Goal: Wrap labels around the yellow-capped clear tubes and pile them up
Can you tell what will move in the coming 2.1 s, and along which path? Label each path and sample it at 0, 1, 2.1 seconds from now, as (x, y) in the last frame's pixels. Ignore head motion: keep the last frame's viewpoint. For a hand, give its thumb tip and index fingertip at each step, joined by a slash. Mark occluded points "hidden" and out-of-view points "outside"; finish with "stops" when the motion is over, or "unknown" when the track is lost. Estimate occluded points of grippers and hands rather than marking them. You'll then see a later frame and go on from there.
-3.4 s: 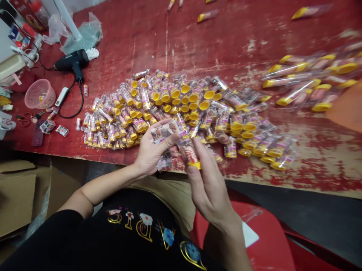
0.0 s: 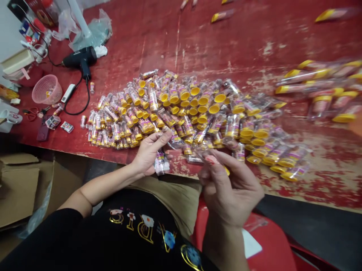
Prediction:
bunch of printed label sleeves: (161, 163) (168, 166) (173, 173)
yellow-capped clear tube: (214, 161) (194, 161) (199, 152)
left hand: (176, 131)/(168, 140) (190, 143)/(180, 132) (204, 150)/(194, 148)
right hand: (206, 163)/(208, 153) (190, 172)/(200, 156) (203, 161)/(210, 153)

